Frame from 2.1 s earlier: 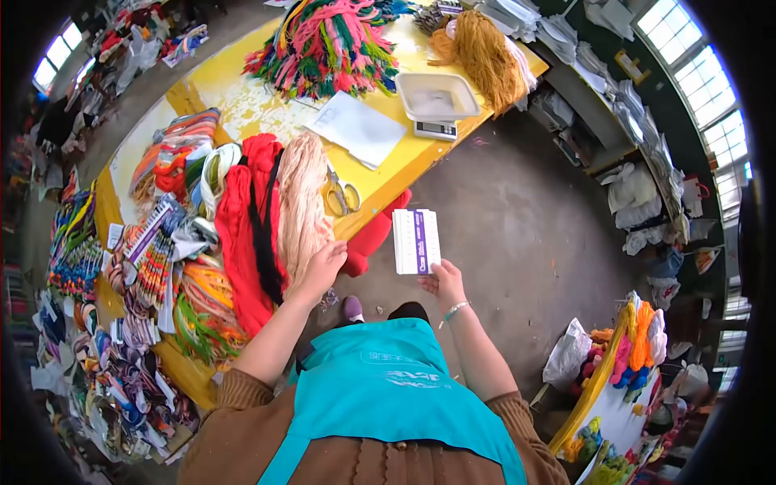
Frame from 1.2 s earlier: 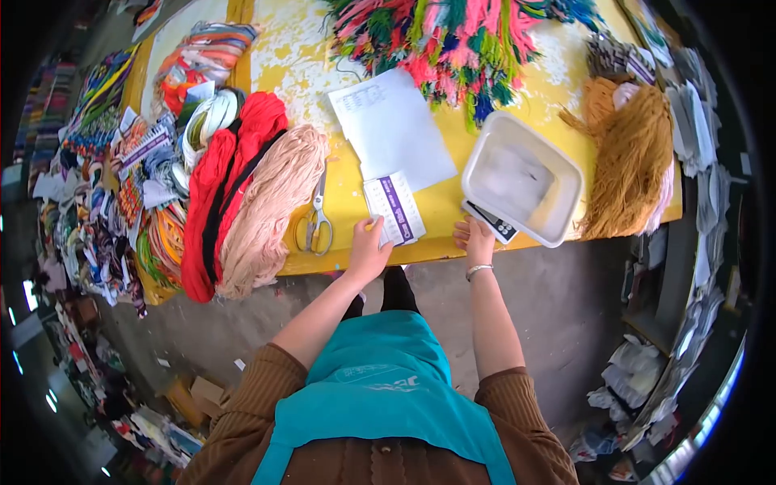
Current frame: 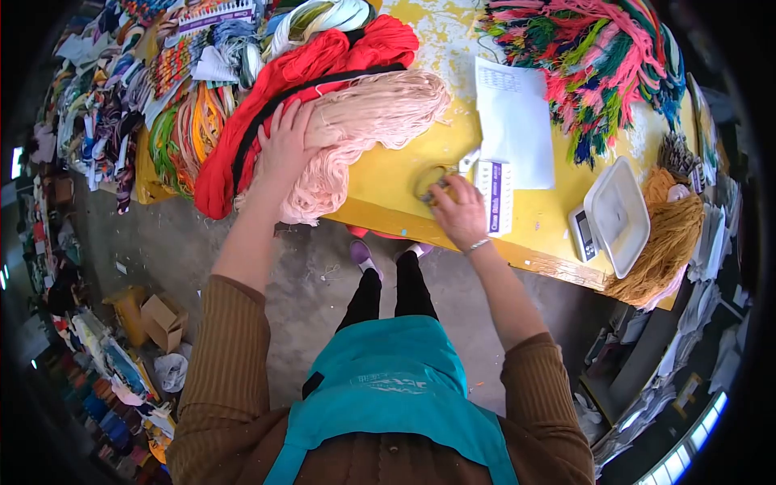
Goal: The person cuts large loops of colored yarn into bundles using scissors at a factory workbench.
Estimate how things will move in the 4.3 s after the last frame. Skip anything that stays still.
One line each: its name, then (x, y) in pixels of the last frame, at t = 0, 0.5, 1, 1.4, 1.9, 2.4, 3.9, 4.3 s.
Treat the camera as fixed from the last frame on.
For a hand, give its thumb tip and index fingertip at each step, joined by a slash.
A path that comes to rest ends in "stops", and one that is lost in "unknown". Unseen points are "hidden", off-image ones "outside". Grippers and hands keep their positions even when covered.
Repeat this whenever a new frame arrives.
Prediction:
white and purple thread cards: (495, 196) (540, 217) stops
yellow-handled scissors: (446, 177) (500, 184) stops
white paper sheet: (514, 121) (539, 126) stops
large light pink yarn hank: (346, 143) (329, 147) (329, 148) (319, 155) (332, 158) (320, 163) (637, 305) (625, 261)
beige-pink yarn hank: (333, 118) (323, 106) (306, 61) (260, 100) (256, 97) (257, 97) (251, 114) (251, 114)
small pale pink yarn bundle: hidden hidden (398, 109) (388, 110) (404, 143) (380, 147) (385, 147) (350, 149)
left hand: (318, 147)/(310, 103) (308, 138)/(297, 92) (284, 52)/(291, 47) (199, 96)/(180, 90) (271, 99)/(282, 82) (265, 109)/(273, 91) (364, 142)/(368, 120) (314, 149)/(323, 125)
right hand: (437, 208)/(435, 189) (487, 208)/(488, 188) (413, 110)/(444, 86) (419, 101)/(436, 92) (449, 141)/(467, 130) (382, 130)/(376, 116) unknown

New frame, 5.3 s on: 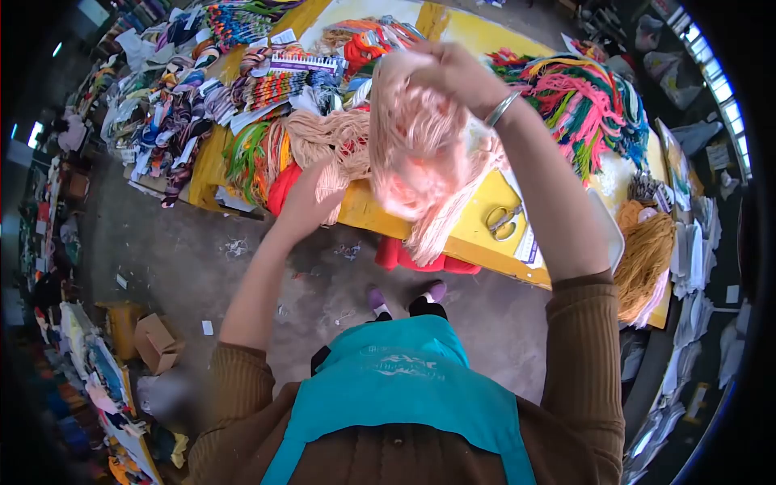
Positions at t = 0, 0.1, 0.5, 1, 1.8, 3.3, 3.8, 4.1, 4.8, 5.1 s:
large light pink yarn hank: (418, 133) (423, 103) (472, 80) (498, 130) (597, 126) (270, 283) (201, 301) (233, 223) (314, 248) (296, 267)
left hand: (339, 196)/(329, 159) (349, 177)/(330, 133) (399, 166)/(365, 88) (317, 158)/(331, 138) (416, 108)/(436, 80) (172, 356)/(150, 350) (327, 332)/(319, 340) (267, 240)/(257, 222) (225, 285)/(206, 267) (202, 296)/(178, 273)
right hand: (411, 81)/(402, 70) (414, 37)/(403, 28) unknown

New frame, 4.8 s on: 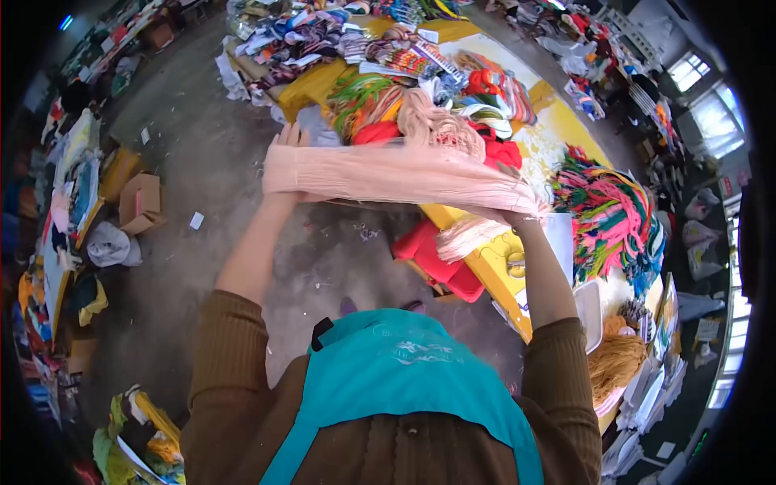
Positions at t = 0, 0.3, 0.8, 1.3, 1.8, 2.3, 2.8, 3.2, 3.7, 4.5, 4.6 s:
yellow-handled scissors: (517, 263) (517, 263) (517, 263) (517, 263) (517, 263) (517, 263) (521, 264) (525, 281) (508, 230) (478, 274) (451, 287)
large light pink yarn hank: (400, 173) (388, 171) (389, 150) (381, 141) (389, 212) (492, 258) (453, 231) (428, 264) (401, 257) (394, 250) (390, 229)
left hand: (309, 152)/(308, 126) (304, 135)/(307, 101) (293, 95)/(301, 70) (285, 79)/(294, 55) (311, 205)/(300, 207) (454, 285)/(489, 273) (417, 214)/(431, 254) (412, 254)/(399, 267) (380, 264)/(364, 274) (374, 220)/(371, 235) (373, 196)/(374, 212)
right hand: (494, 191)/(498, 166) (497, 183)/(501, 160) (505, 174)/(503, 165) (506, 160)/(504, 148) (468, 229)/(468, 225) (464, 277)/(456, 279) (522, 264)/(529, 266) (535, 273)/(528, 279) (525, 220)/(509, 227) (485, 284)/(477, 291) (469, 295)/(448, 299)

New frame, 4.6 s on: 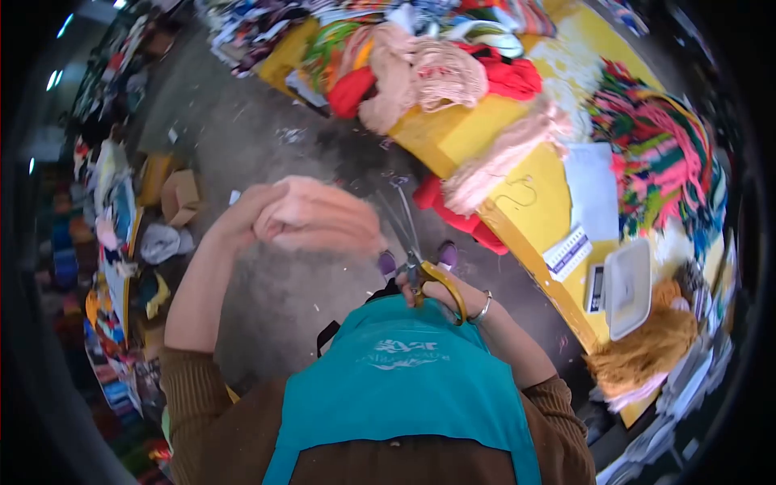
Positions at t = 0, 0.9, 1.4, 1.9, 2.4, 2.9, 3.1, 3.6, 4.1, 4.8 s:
yellow-handled scissors: (416, 267) (327, 251) (334, 288) (336, 289) (337, 251) (221, 169) (164, 198) (366, 132) (308, 248) (290, 274)
large light pink yarn hank: (315, 216) (320, 224) (319, 243) (321, 256) (293, 268) (155, 205) (182, 203) (261, 201) (122, 311) (110, 323)
left hand: (285, 185)/(293, 202) (297, 225)/(298, 244) (283, 278)/(266, 295) (314, 311)/(284, 321) (273, 297)/(262, 307) (81, 123)/(92, 131) (105, 102)/(161, 76) (226, 273)/(268, 220) (139, 339)/(131, 287) (112, 335)/(92, 278)
right hand: (420, 285)/(404, 285) (322, 266)/(322, 286) (328, 323)/(335, 305) (327, 326)/(325, 289) (324, 279)/(343, 287) (190, 245)/(187, 210) (101, 159)/(90, 183) (341, 130)/(338, 143) (307, 277)/(308, 250) (292, 300)/(306, 266)

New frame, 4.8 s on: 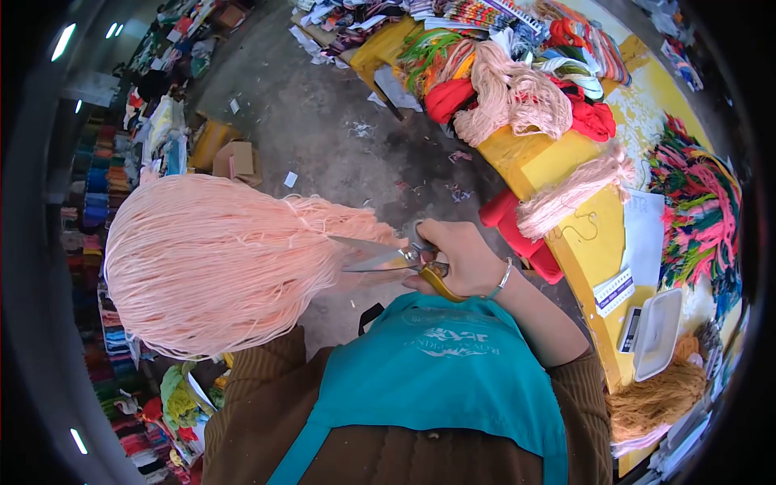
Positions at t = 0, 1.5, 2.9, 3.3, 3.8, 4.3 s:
yellow-handled scissors: (410, 256) (444, 268) (466, 259) (446, 262) (461, 253) (594, 251)
large light pink yarn hank: (230, 261) (244, 213) (239, 181) (227, 173) (233, 153) (317, 146)
left hand: (213, 279)/(237, 184) (87, 232)/(87, 96) unknown
right hand: (410, 282)/(431, 250) (433, 306)/(440, 265) (456, 280)/(460, 251) (440, 291)/(447, 261) (448, 289)/(459, 258) (583, 249)/(587, 267)

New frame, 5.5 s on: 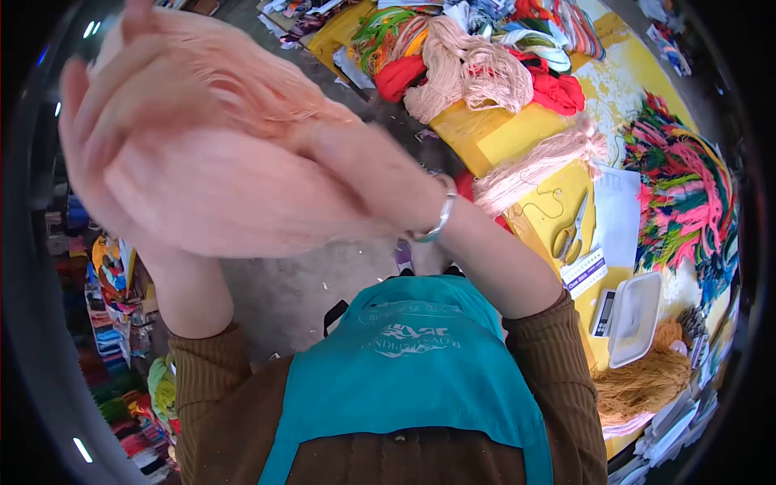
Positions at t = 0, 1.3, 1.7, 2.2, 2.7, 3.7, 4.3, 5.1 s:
large light pink yarn hank: (224, 152) (257, 193) (234, 209) (236, 148) (249, 153) (328, 194) (275, 214) (284, 241)
left hand: (85, 68)/outside (236, 204)/(231, 206) (192, 223)/(196, 228) (259, 181)/(264, 155) (253, 184)/(267, 180) (337, 191)/(349, 193) (301, 212)/(286, 159) (299, 194)/(315, 195)
right hand: (298, 149)/(287, 160) (270, 131)/(243, 157) (245, 128)/(233, 133) (174, 80)/(156, 109) (224, 52)/(205, 86) (170, 94)/(197, 151) (274, 196)/(264, 213) (284, 282)/(302, 279)

